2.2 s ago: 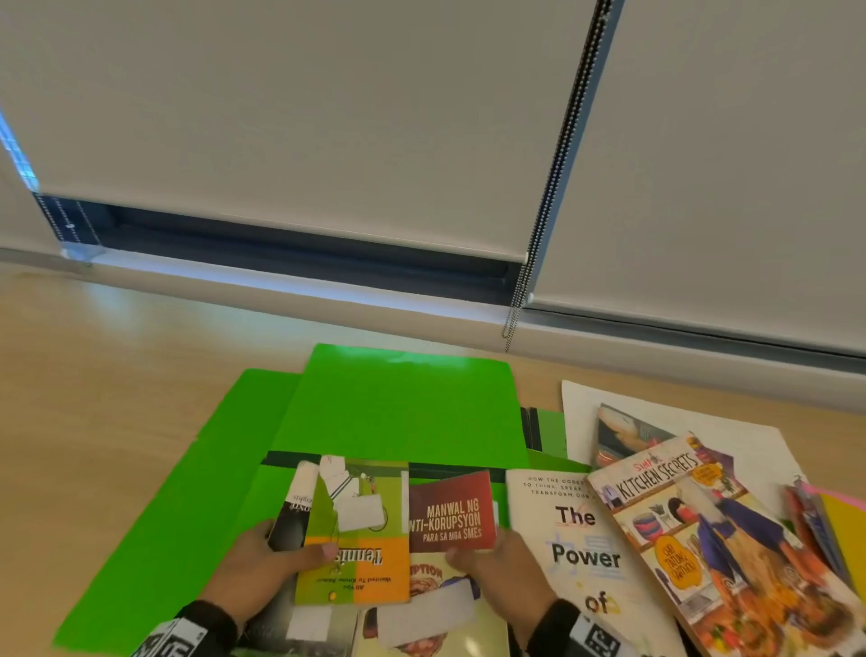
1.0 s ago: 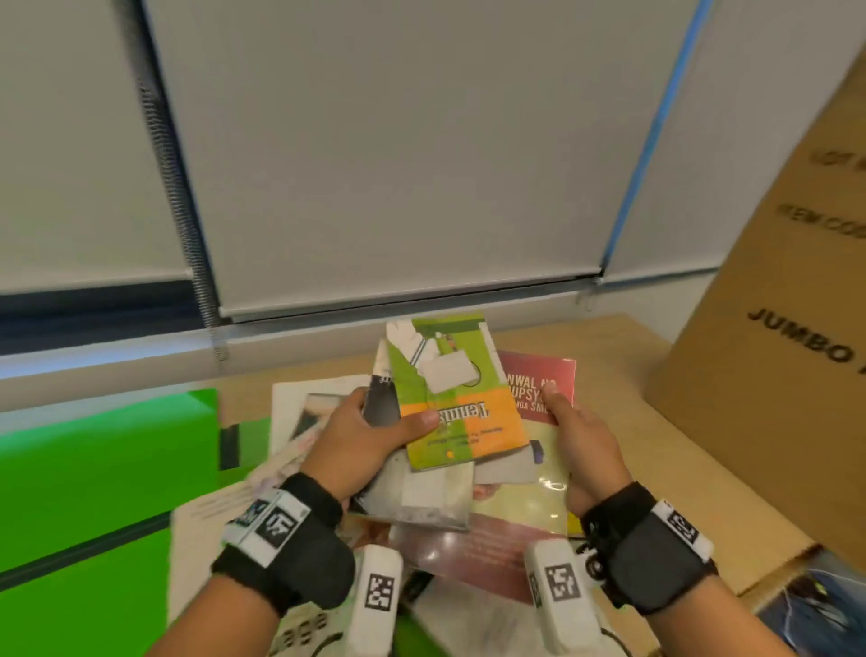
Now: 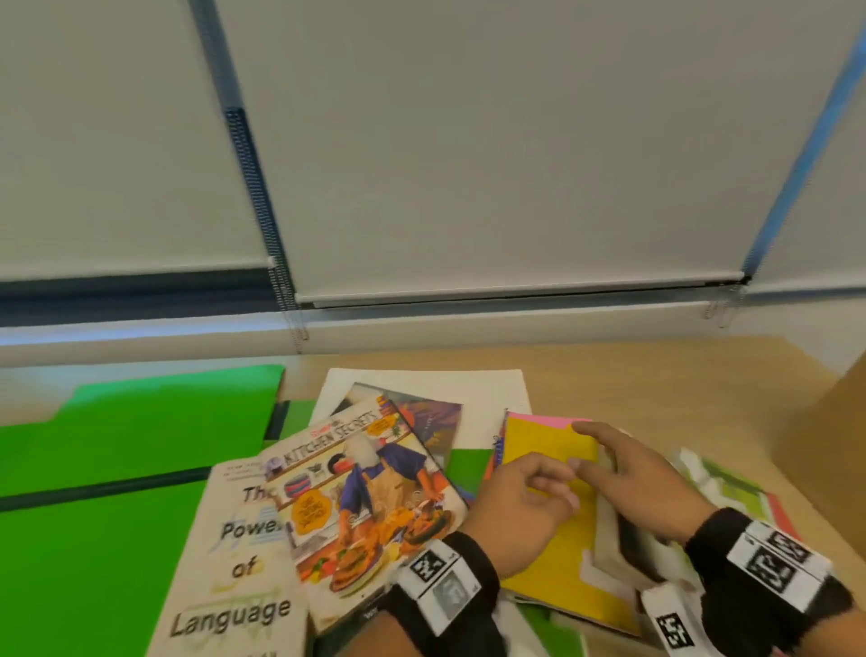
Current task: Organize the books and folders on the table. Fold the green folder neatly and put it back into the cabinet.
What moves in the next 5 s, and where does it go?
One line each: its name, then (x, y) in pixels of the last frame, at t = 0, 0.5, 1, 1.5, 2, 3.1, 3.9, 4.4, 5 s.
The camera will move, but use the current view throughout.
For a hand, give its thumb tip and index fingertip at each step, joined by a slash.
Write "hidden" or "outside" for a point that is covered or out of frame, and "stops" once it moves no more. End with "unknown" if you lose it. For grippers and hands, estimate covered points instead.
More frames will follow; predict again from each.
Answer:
Kitchen Secrets cookbook and Wiley book stack: (363, 504) (329, 511) (389, 497) (638, 474) (657, 466) outside outside hidden hidden
The Power of Language white book: (241, 558) (241, 558) (241, 558) (241, 558) (241, 558) (415, 625) (350, 535) stops
bright green folder with dark spine: (115, 488) (115, 488) (115, 488) (115, 488) (115, 488) (115, 488) (115, 488) (104, 489) outside
left hand: (582, 500)/(587, 480) (343, 535)/(290, 472) (395, 512)/(358, 455) (466, 640)/(476, 590) (426, 582)/(409, 496) outside/(364, 600) (76, 544)/(78, 520) (5, 517)/outside outside
right hand: (576, 463)/(574, 426) (374, 473)/(402, 454) (441, 455)/(456, 452) (696, 471)/(700, 503) (728, 498)/(762, 447) (422, 651)/(493, 570) (204, 506)/(238, 474) (208, 473)/(256, 448) (164, 378)/(186, 366)

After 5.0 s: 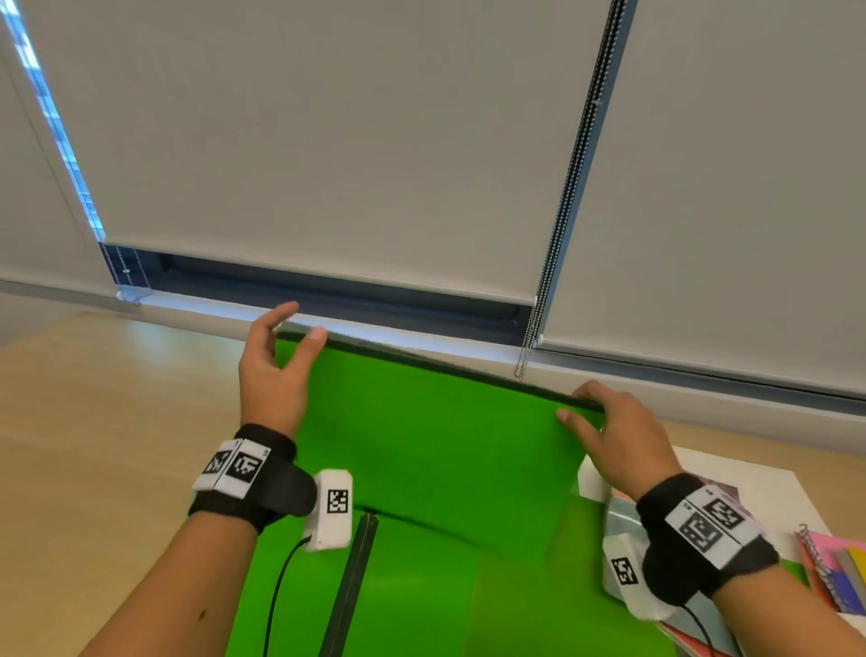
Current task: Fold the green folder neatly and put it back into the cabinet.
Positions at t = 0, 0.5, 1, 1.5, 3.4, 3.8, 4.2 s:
bright green folder with dark spine: (426, 440) (405, 376) (350, 435) (234, 453) (193, 439) stops
bright green folder with worn dark spine: (352, 582) (352, 582) (352, 582) (352, 582) (381, 464) (384, 427) (476, 326)
left hand: (316, 337)/(297, 314) (435, 417)/(424, 425) (310, 486)/(304, 460) (155, 533)/(159, 530) (394, 533)/(378, 503) (383, 544)/(359, 494) (421, 393)/(399, 331)
right hand: (557, 419)/(568, 409) (421, 486)/(422, 484) (437, 450)/(451, 431) (300, 495)/(292, 488) (409, 442)/(414, 410) (392, 382)/(402, 386) (431, 251)/(443, 254)

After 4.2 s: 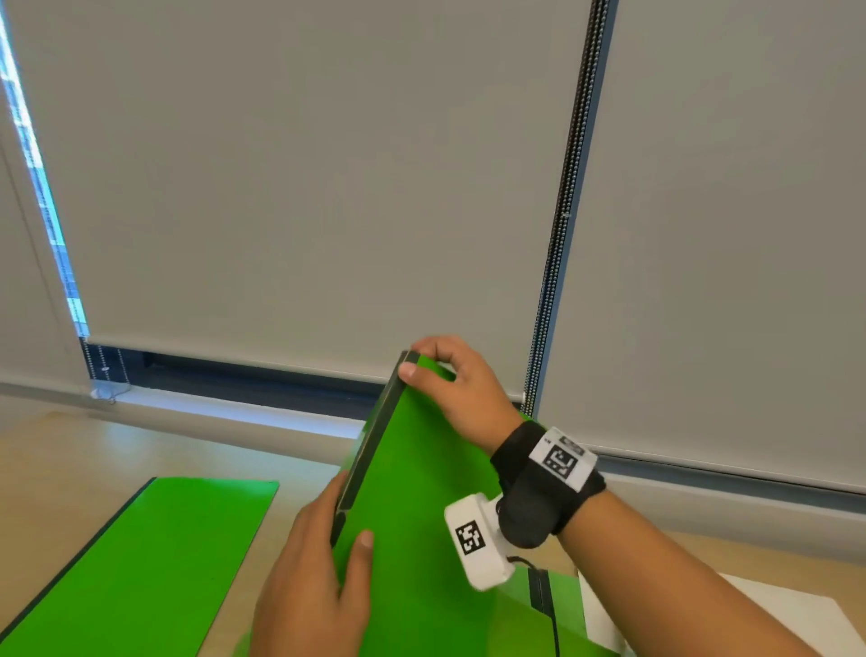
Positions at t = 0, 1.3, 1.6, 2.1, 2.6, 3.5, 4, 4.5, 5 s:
bright green folder with dark spine: (149, 569) (149, 569) (149, 569) (68, 590) (85, 551) (171, 602) (211, 634) outside (326, 456)
bright green folder with worn dark spine: (413, 522) (326, 592) (219, 620) (151, 604) (116, 604) (139, 592) (179, 632) outside (264, 493)
left hand: (383, 542)/(358, 469) (248, 595)/(249, 565) (126, 639)/(141, 606) (67, 653)/(25, 628) (70, 648)/(27, 645) (62, 624)/(54, 619) outside outside (222, 476)/(230, 466)
right hand: (398, 373)/(410, 376) (450, 572)/(436, 538) (366, 571)/(360, 531) (277, 609)/(288, 561) (245, 631)/(256, 601) (247, 591)/(264, 575) (301, 625)/(316, 584) (339, 604)/(370, 578) (423, 496)/(405, 472)

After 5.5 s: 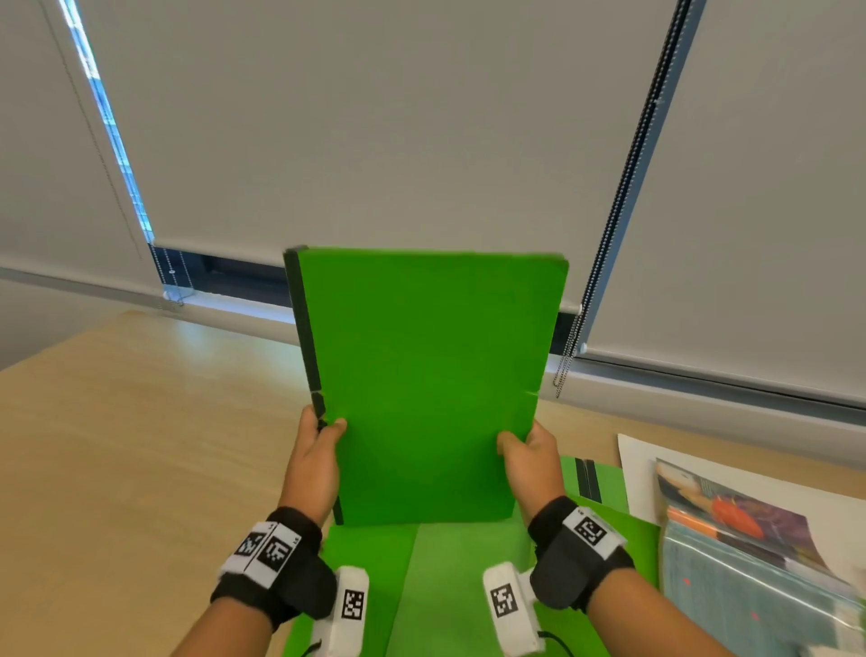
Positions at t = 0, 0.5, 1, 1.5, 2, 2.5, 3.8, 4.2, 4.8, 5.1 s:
bright green folder with dark spine: (426, 386) (478, 406) outside outside outside outside outside outside hidden hidden
bright green folder with worn dark spine: (426, 383) (479, 396) outside outside outside outside outside (470, 655) hidden hidden
left hand: (341, 414)/(327, 394) (336, 405)/(361, 408) outside/(424, 596) outside unknown
right hand: (500, 442)/(489, 428) (554, 426)/(538, 425) outside outside unknown

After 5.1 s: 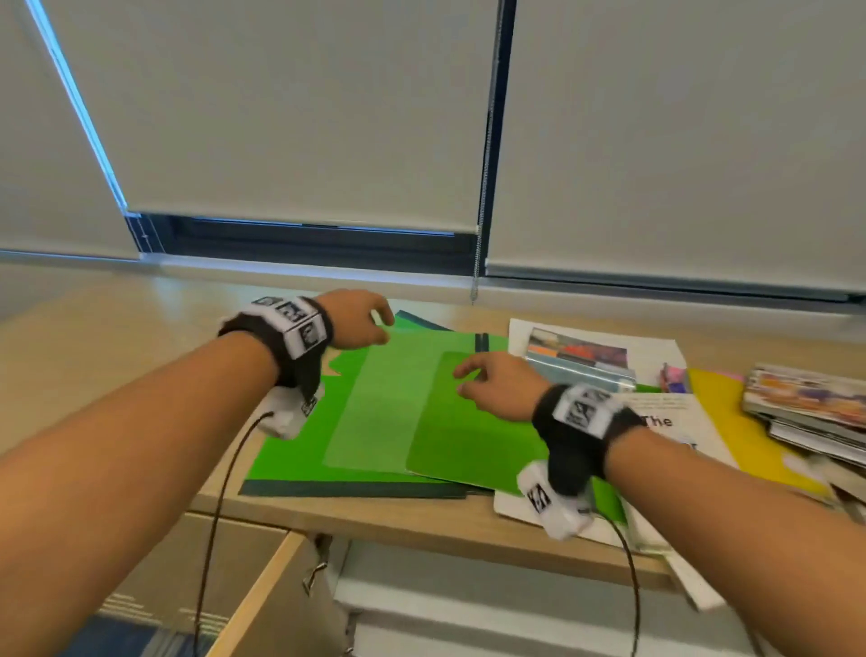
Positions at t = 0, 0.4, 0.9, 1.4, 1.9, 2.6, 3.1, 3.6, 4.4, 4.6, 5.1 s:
bright green folder with wide gray spine: (410, 322) (410, 322) (410, 322) (422, 300) (364, 230) outside outside (454, 159) (486, 6) (563, 15) (474, 54)
left hand: (387, 342)/(391, 329) (424, 308)/(431, 298) (420, 341)/(433, 317) (425, 307)/(418, 308) (379, 171)/(375, 169) outside outside (387, 122)/(385, 65) (328, 82)/(342, 110) (314, 102)/(329, 130) (395, 147)/(422, 170)
right hand: (455, 392)/(449, 382) (469, 329)/(471, 327) (458, 358)/(467, 325) (464, 328)/(474, 320) (465, 266)/(474, 264) outside (589, 30)/outside (528, 171)/(569, 137) outside (671, 3)/outside outside

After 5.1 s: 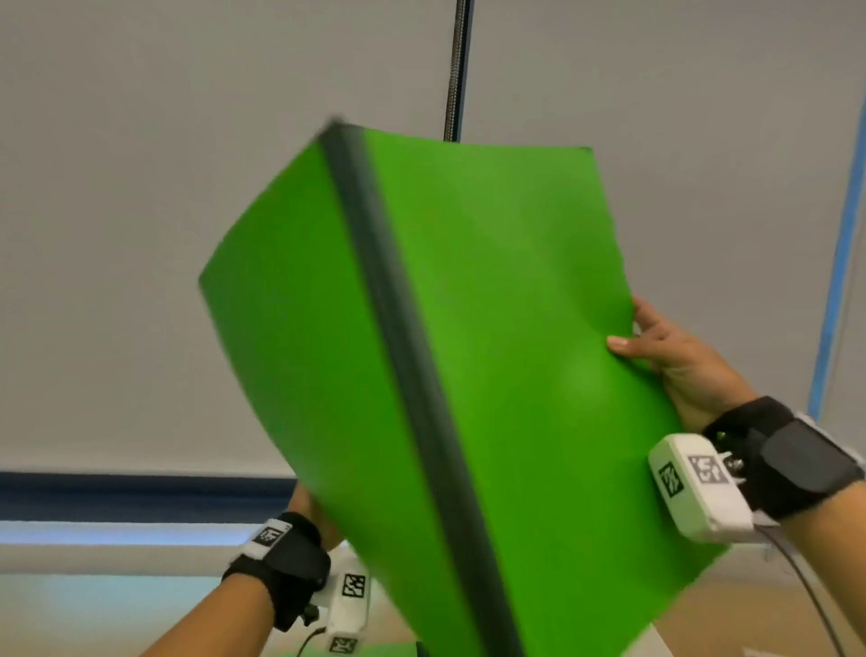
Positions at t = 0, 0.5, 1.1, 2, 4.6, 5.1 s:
bright green folder with wide gray spine: (453, 393) (455, 418) (420, 503) (531, 608) (438, 578) (463, 565)
left hand: (335, 436)/(366, 457) (383, 429)/(403, 418) (341, 507)/(336, 506) outside outside outside
right hand: (607, 345)/(596, 290) (569, 389)/(566, 359) (490, 462)/(463, 463) (584, 600)/(581, 565) (475, 560)/(469, 529) (503, 553)/(499, 522)

